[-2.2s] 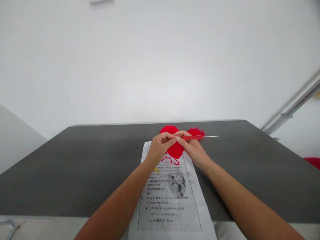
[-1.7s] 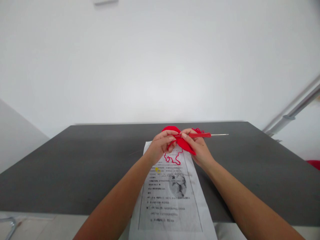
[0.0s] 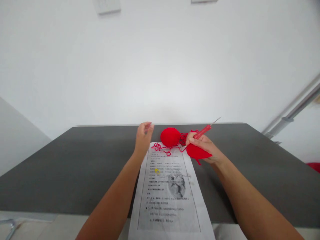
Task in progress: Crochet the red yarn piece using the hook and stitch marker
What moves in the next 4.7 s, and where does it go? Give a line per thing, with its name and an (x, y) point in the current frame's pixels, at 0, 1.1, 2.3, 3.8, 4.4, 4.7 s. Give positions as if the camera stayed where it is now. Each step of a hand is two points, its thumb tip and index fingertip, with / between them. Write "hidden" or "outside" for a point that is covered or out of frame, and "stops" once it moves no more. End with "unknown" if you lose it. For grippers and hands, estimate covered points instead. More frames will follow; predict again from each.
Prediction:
red-handled crochet hook: (202, 132) (193, 136) (196, 157) (202, 143) (198, 155) (195, 157)
round red crochet piece: (198, 152) (181, 154) (170, 152) (170, 155) (170, 148) (171, 147)
left hand: (152, 126)/(150, 126) (158, 124)/(169, 129) (177, 144)/(179, 136) (177, 149)/(179, 145) (170, 147)/(177, 147) (173, 146)/(179, 147)
right hand: (190, 137)/(190, 144) (176, 141)/(178, 146) (178, 147)/(174, 147) (186, 145)/(185, 147) (180, 151)/(179, 154) (179, 150)/(176, 152)

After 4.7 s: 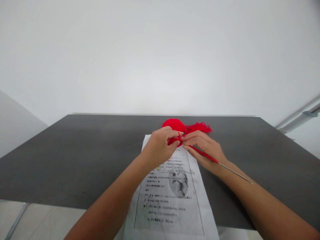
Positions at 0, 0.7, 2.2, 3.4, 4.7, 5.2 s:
red-handled crochet hook: (206, 155) (204, 159) (204, 157) (206, 150) (217, 156) (221, 169)
round red crochet piece: (175, 141) (173, 149) (180, 146) (173, 140) (180, 153) (182, 158)
left hand: (177, 141)/(184, 142) (186, 144)/(183, 136) (186, 137)/(185, 132) (175, 135)/(177, 132) (189, 146)/(192, 133) (190, 151)/(194, 131)
right hand: (184, 146)/(182, 148) (187, 151)/(179, 148) (186, 145)/(182, 142) (189, 145)/(183, 148) (191, 148)/(192, 151) (196, 152)/(192, 155)

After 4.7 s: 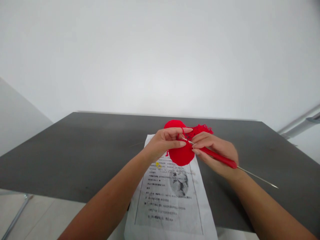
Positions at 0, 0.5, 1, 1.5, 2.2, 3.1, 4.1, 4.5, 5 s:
red-handled crochet hook: (218, 157) (221, 169) (218, 162) (212, 160) (210, 159) (218, 164) (223, 162) (218, 158) (220, 146)
round red crochet piece: (182, 153) (183, 157) (185, 158) (179, 151) (177, 158) (165, 154) (175, 152) (178, 153) (178, 152)
left hand: (191, 147)/(194, 134) (192, 151)/(196, 132) (191, 150)/(195, 135) (185, 145)/(190, 133) (184, 151)/(191, 137) (176, 146)/(185, 136) (186, 151)/(187, 141) (191, 151)/(191, 135) (186, 145)/(186, 140)
right hand: (193, 149)/(193, 152) (198, 152)/(194, 155) (197, 150)/(192, 149) (191, 148)/(189, 151) (188, 149)/(187, 150) (193, 155)/(189, 155) (198, 153)/(196, 153) (194, 148)/(191, 150) (202, 141)/(200, 143)

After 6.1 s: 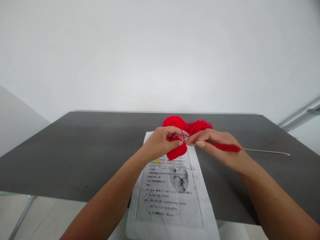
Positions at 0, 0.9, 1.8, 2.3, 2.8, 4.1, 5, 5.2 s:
red-handled crochet hook: (222, 147) (197, 153) (216, 138) (216, 150) (217, 150) (205, 155) (216, 159) (218, 151)
round red crochet piece: (177, 150) (181, 142) (177, 149) (177, 145) (177, 151) (171, 150) (161, 147) (162, 149)
left hand: (183, 143)/(186, 142) (186, 135)/(186, 128) (182, 143)/(183, 140) (181, 143)/(181, 139) (188, 146)/(192, 132) (184, 146)/(191, 133) (173, 144)/(183, 137) (175, 145)/(182, 138)
right hand: (195, 143)/(195, 149) (184, 141)/(181, 142) (194, 136)/(192, 139) (192, 145)/(185, 146) (193, 145)/(187, 146) (184, 147)/(182, 147) (190, 153)/(186, 154) (196, 147)/(192, 150)

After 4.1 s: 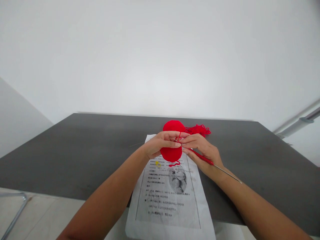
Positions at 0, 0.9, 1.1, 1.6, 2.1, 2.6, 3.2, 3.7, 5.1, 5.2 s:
red-handled crochet hook: (202, 157) (212, 160) (214, 153) (210, 157) (213, 154) (214, 153) (215, 156) (208, 156) (200, 155) (200, 156)
round red crochet piece: (171, 152) (162, 149) (163, 151) (176, 151) (177, 151) (175, 151) (179, 155) (174, 148) (186, 150) (187, 150)
left hand: (183, 148)/(190, 137) (173, 146)/(183, 140) (175, 147)/(181, 141) (187, 148)/(183, 139) (187, 152)/(190, 134) (187, 146)/(189, 137) (189, 149)/(183, 144) (183, 142)/(176, 141) (190, 140)/(183, 141) (190, 138)/(184, 140)
right hand: (183, 149)/(181, 149) (189, 155)/(185, 156) (194, 149)/(190, 152) (190, 149)/(186, 148) (193, 147)/(187, 148) (194, 146)/(188, 147) (192, 150)/(185, 148) (188, 149)/(182, 148) (190, 140)/(187, 146) (190, 139)/(189, 146)

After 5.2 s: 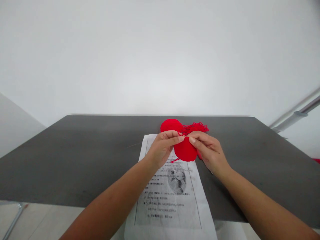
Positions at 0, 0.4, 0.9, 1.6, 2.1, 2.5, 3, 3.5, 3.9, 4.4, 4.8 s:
round red crochet piece: (186, 149) (187, 146) (187, 147) (187, 149) (188, 150) (188, 151) (189, 153) (188, 154) stops
left hand: (188, 137)/(182, 140) (186, 140)/(183, 135) (187, 142)/(183, 136) (186, 141)/(182, 141) (189, 141)/(183, 142) (189, 142)/(183, 142) (188, 143)/(182, 144) (190, 144)/(182, 144) (192, 143)/(182, 145) (192, 144)/(183, 146) (189, 144)/(182, 146)
right hand: (188, 138)/(187, 146) (189, 136)/(187, 143) (187, 137)/(189, 146) (188, 137)/(188, 146) (189, 138)/(189, 147) (188, 138)/(188, 147) (189, 139)/(189, 148) (188, 140)/(189, 148) (188, 142)/(189, 148) (187, 145)/(190, 148) (188, 145)/(190, 149)

